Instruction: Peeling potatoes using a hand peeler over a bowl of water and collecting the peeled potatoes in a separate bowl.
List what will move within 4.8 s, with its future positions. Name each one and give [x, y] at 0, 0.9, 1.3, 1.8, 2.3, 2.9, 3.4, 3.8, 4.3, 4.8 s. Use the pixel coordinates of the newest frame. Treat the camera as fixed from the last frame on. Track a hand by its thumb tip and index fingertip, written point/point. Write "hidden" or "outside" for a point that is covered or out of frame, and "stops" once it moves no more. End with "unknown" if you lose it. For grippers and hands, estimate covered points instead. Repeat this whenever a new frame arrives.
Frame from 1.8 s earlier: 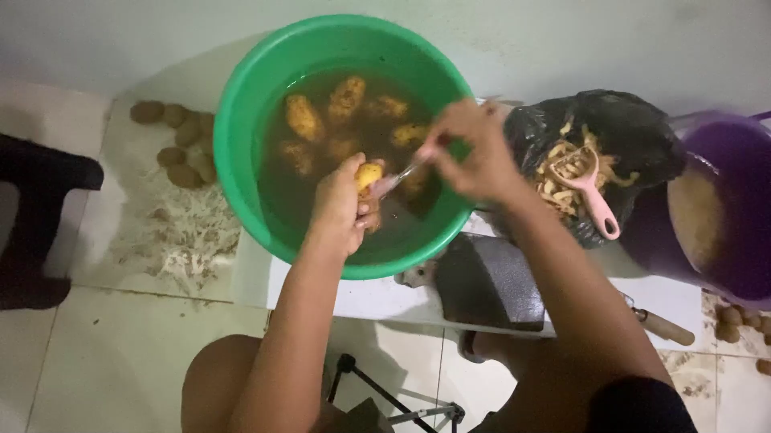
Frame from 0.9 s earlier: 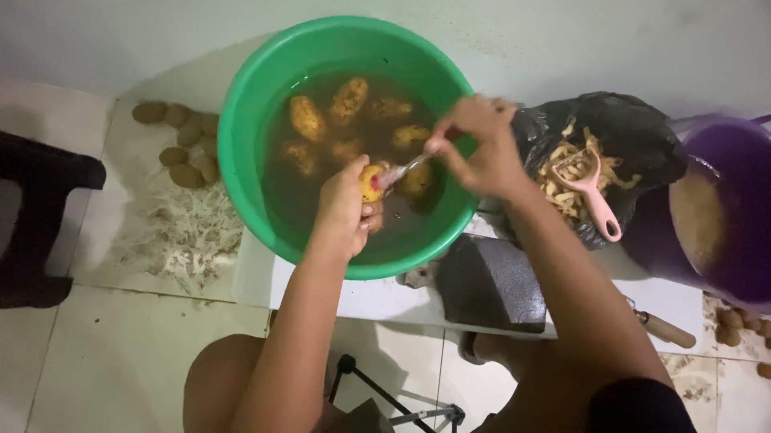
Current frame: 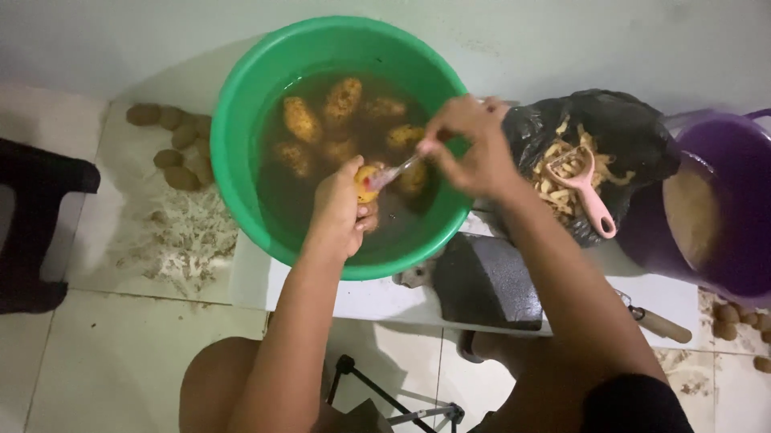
toothbrush with red and white bristles: [420, 155] [429, 170] [405, 165] [428, 148] [424, 150] [423, 152] [424, 146] [419, 156] [426, 145] [417, 155]
left hand: [359, 154]/[379, 173] [352, 139]/[363, 158] [360, 145]/[373, 157] [365, 155]/[380, 174] [355, 154]/[371, 170] [356, 159]/[375, 167] [362, 159]/[376, 172] [359, 160]/[365, 175] [359, 161]/[374, 171] [359, 160]/[372, 174]
right hand: [422, 144]/[429, 147] [424, 172]/[439, 161] [401, 154]/[411, 153] [424, 135]/[432, 132] [421, 136]/[429, 136] [420, 138]/[427, 137] [422, 130]/[428, 133] [414, 144]/[417, 145] [423, 131]/[431, 131] [415, 140]/[421, 139]

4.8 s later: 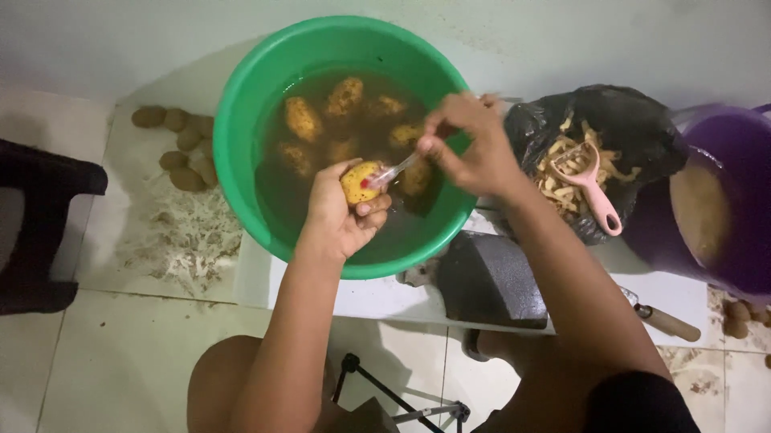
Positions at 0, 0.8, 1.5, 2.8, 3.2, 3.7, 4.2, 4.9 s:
yellow potato: [361, 183] [340, 170] hidden [374, 256] [380, 248] [402, 269] [398, 264] [392, 254]
toothbrush with red and white bristles: [419, 154] [455, 198] [460, 277] [459, 267] [469, 245] [454, 239] [466, 233] [439, 248]
green plastic basin: [346, 147] [346, 147] [364, 224] [378, 264] [362, 224] stops
left hand: [361, 160]/[375, 173] [371, 171]/[338, 156] [354, 282]/[337, 241] [407, 248]/[381, 268] [387, 213]/[399, 234] [410, 229]/[414, 258] [409, 228]/[413, 250] [396, 220]/[403, 242]
right hand: [418, 139]/[424, 138] [454, 196]/[471, 190] [454, 285]/[468, 270] [458, 263]/[463, 269] [469, 235]/[476, 245] [449, 229]/[458, 233] [466, 225]/[469, 230] [435, 240]/[438, 246]

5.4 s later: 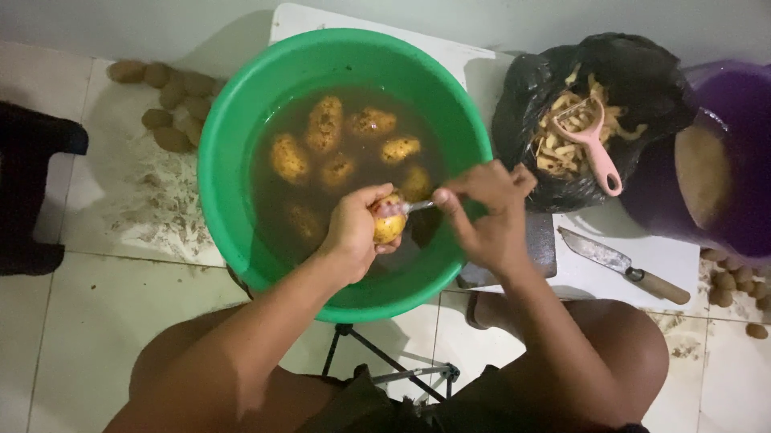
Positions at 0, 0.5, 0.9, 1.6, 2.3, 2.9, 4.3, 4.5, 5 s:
yellow potato: [388, 218] [387, 216] [386, 214] [389, 212] [392, 221] [366, 203] [373, 194] [365, 179] [355, 173]
toothbrush with red and white bristles: [436, 201] [441, 200] [437, 201] [435, 208] [454, 193] [465, 200] [473, 194] [438, 231] [446, 225]
left hand: [387, 183]/[397, 206] [388, 181]/[398, 205] [386, 181]/[394, 205] [387, 178]/[397, 206] [398, 182]/[402, 213] [369, 167]/[388, 181] [378, 166]/[379, 172] [383, 160]/[362, 148] [346, 136]/[367, 148]
right hand: [437, 190]/[439, 199] [439, 189]/[442, 197] [439, 191]/[440, 197] [430, 199]/[435, 202] [452, 184]/[456, 192] [456, 195]/[484, 187] [464, 187]/[481, 186] [422, 230]/[435, 220] [447, 221]/[458, 215]

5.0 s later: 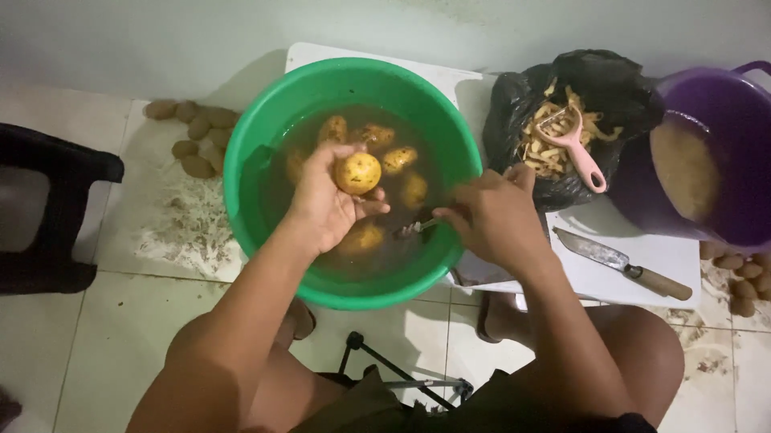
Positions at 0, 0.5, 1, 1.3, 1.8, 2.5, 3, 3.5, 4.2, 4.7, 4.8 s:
yellow potato: [358, 173] [367, 191] [384, 210] [386, 213] [388, 215] [388, 197] [394, 203] [386, 195] [387, 194] [361, 200] [362, 205]
toothbrush with red and white bristles: [441, 219] [465, 179] [420, 196] [426, 195] [431, 194] [435, 196] [441, 188] [445, 183] [440, 184] [424, 223] [435, 201]
left hand: [349, 140]/[368, 153] [361, 148]/[380, 178] [361, 146]/[398, 211] [351, 159]/[404, 217] [391, 178]/[386, 217] [395, 211]/[406, 186] [407, 225]/[415, 201] [398, 216]/[408, 193] [401, 216]/[405, 193] [371, 232]/[377, 204] [374, 234]/[380, 209]
right hand: [441, 215]/[451, 210] [459, 163]/[464, 164] [418, 185]/[417, 189] [424, 186]/[423, 188] [429, 185]/[429, 189] [433, 183]/[434, 192] [441, 176]/[439, 182] [446, 172]/[445, 180] [439, 174]/[440, 177] [416, 220]/[418, 213] [428, 198]/[438, 194]

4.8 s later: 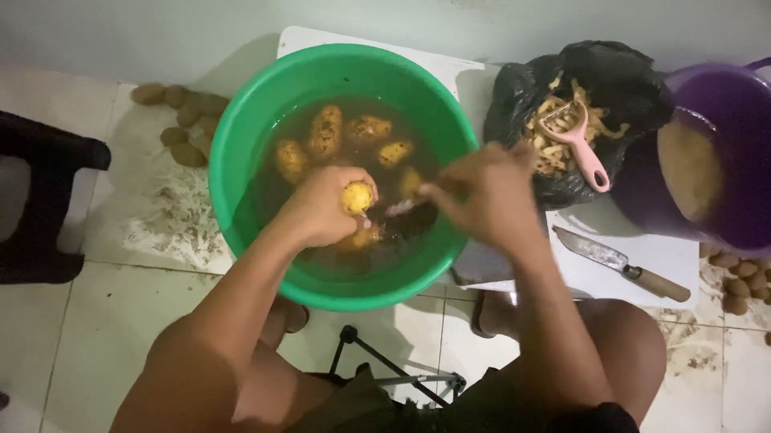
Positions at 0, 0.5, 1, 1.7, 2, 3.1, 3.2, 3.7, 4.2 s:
yellow potato: [355, 198] [383, 203] [381, 186] [378, 179] [378, 178] [380, 179] [378, 178] [375, 179] [365, 181]
toothbrush with red and white bristles: [432, 196] [417, 190] [425, 174] [438, 165] [439, 163] [434, 167] [426, 177] [424, 177] hidden
left hand: [368, 230]/[374, 204] [399, 238]/[403, 211] [408, 218]/[403, 185] [408, 203]/[400, 183] [410, 201]/[401, 179] [408, 203]/[398, 181] [404, 205]/[397, 184] [401, 207]/[395, 182] [383, 143]/[391, 173]
right hand: [425, 193]/[436, 189] [406, 183]/[418, 186] [419, 165]/[429, 175] [431, 153]/[443, 162] [436, 153]/[445, 160] [427, 158]/[433, 163] [418, 167]/[423, 170] [419, 166]/[423, 172] [406, 212]/[421, 204]

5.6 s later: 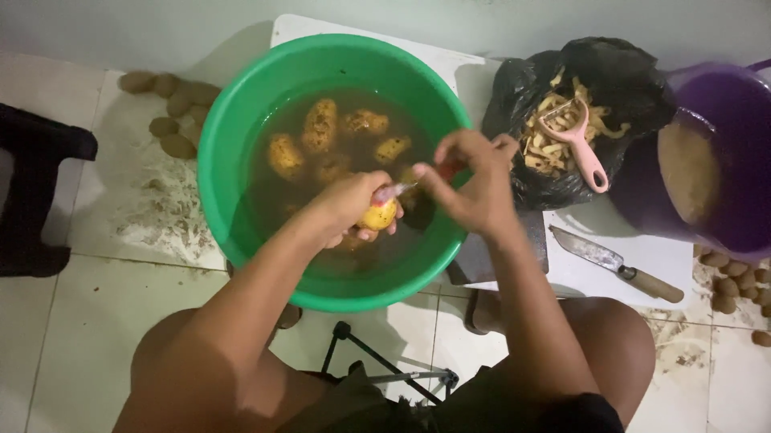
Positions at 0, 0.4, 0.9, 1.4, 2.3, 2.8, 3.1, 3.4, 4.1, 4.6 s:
yellow potato: [377, 212] [375, 206] [377, 209] [377, 214] [376, 213] [373, 207] [371, 204] [358, 192] [373, 220] [374, 221]
toothbrush with red and white bristles: [424, 179] [429, 182] [423, 189] [414, 196] [433, 178] [421, 190] [423, 191] [420, 192] [416, 195] [431, 184]
left hand: [391, 181]/[392, 209] [386, 175]/[390, 207] [394, 180]/[395, 215] [395, 187]/[398, 218] [392, 186]/[395, 217] [389, 180]/[382, 210] [386, 179]/[374, 210] [377, 165]/[376, 196] [388, 207]/[388, 230] [393, 197]/[392, 231]
right hand: [418, 172]/[439, 161] [422, 170]/[442, 162] [415, 182]/[435, 168] [406, 190]/[424, 174] [424, 172]/[446, 160] [411, 189]/[428, 172] [411, 185]/[432, 171] [405, 220]/[414, 184] [406, 193]/[428, 174] [419, 180]/[448, 161]

